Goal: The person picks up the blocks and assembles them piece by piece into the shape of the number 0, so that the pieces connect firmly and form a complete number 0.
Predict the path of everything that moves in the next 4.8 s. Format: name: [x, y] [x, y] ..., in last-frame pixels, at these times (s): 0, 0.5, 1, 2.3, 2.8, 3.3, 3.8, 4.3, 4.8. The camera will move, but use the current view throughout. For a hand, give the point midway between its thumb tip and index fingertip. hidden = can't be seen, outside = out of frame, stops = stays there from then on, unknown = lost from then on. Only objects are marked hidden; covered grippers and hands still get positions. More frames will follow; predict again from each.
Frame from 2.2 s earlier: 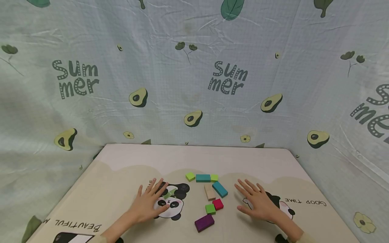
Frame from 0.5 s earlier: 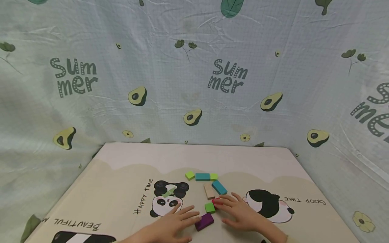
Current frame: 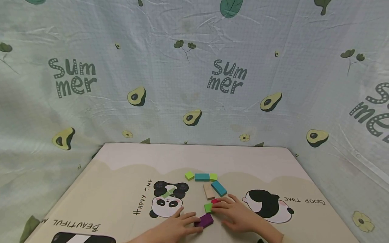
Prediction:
purple rectangular block: [204, 221] [204, 221] [204, 221] [195, 221] stops
green square block: [208, 208] [208, 208] [208, 208] [208, 209] [208, 209] [208, 209] [208, 211] [209, 216] [208, 218]
left hand: [197, 240] [197, 238] [199, 240] [189, 234] stops
right hand: [213, 216] [211, 217] [210, 215] [209, 214] [209, 213] [210, 213] [210, 215] [209, 221] [208, 223]

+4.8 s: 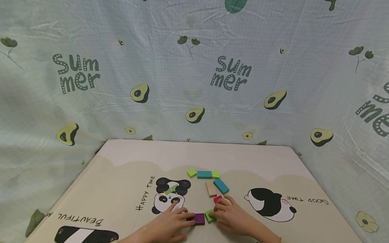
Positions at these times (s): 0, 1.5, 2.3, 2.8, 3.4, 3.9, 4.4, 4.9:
right hand: [210, 221] [209, 217] [211, 199] [210, 196] [211, 194] [211, 195] [209, 198] [208, 201]

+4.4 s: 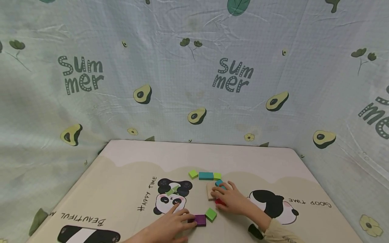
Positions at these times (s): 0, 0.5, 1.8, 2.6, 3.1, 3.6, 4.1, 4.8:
plain wooden rectangular block: [210, 192] [209, 194] [209, 197] [213, 198] stops
right hand: [210, 199] [209, 202] [209, 205] [213, 207] [212, 209] [212, 209] [213, 203] [212, 203]

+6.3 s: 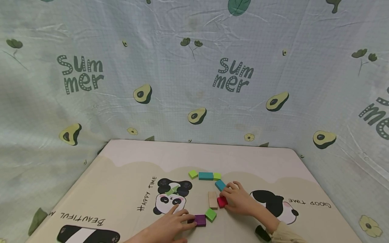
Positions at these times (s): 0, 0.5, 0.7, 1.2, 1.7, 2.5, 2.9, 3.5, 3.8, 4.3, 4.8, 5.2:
red square block: [222, 202] [221, 195] [220, 192] [215, 187] [211, 185] stops
right hand: [220, 202] [219, 195] [218, 193] [213, 187] [208, 186] [207, 187] [207, 186] [209, 186] [211, 189] [213, 200] [213, 204] [214, 205]

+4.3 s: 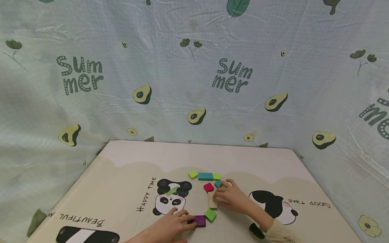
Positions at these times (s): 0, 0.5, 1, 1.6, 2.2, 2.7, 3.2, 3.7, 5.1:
lime green square block: [193, 175] [193, 175] [193, 175] [193, 175] [193, 175] [193, 175] [194, 176] [190, 181] [184, 209]
left hand: [192, 233] [191, 232] [191, 231] [191, 223] [188, 190] [190, 178] [190, 178] [187, 182] [182, 209]

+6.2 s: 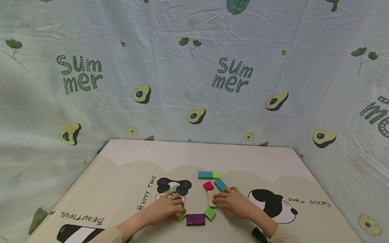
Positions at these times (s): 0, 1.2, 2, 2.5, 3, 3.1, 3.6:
left hand: [180, 216] [188, 195] [218, 183] [220, 185] [222, 183] [221, 183] [217, 183]

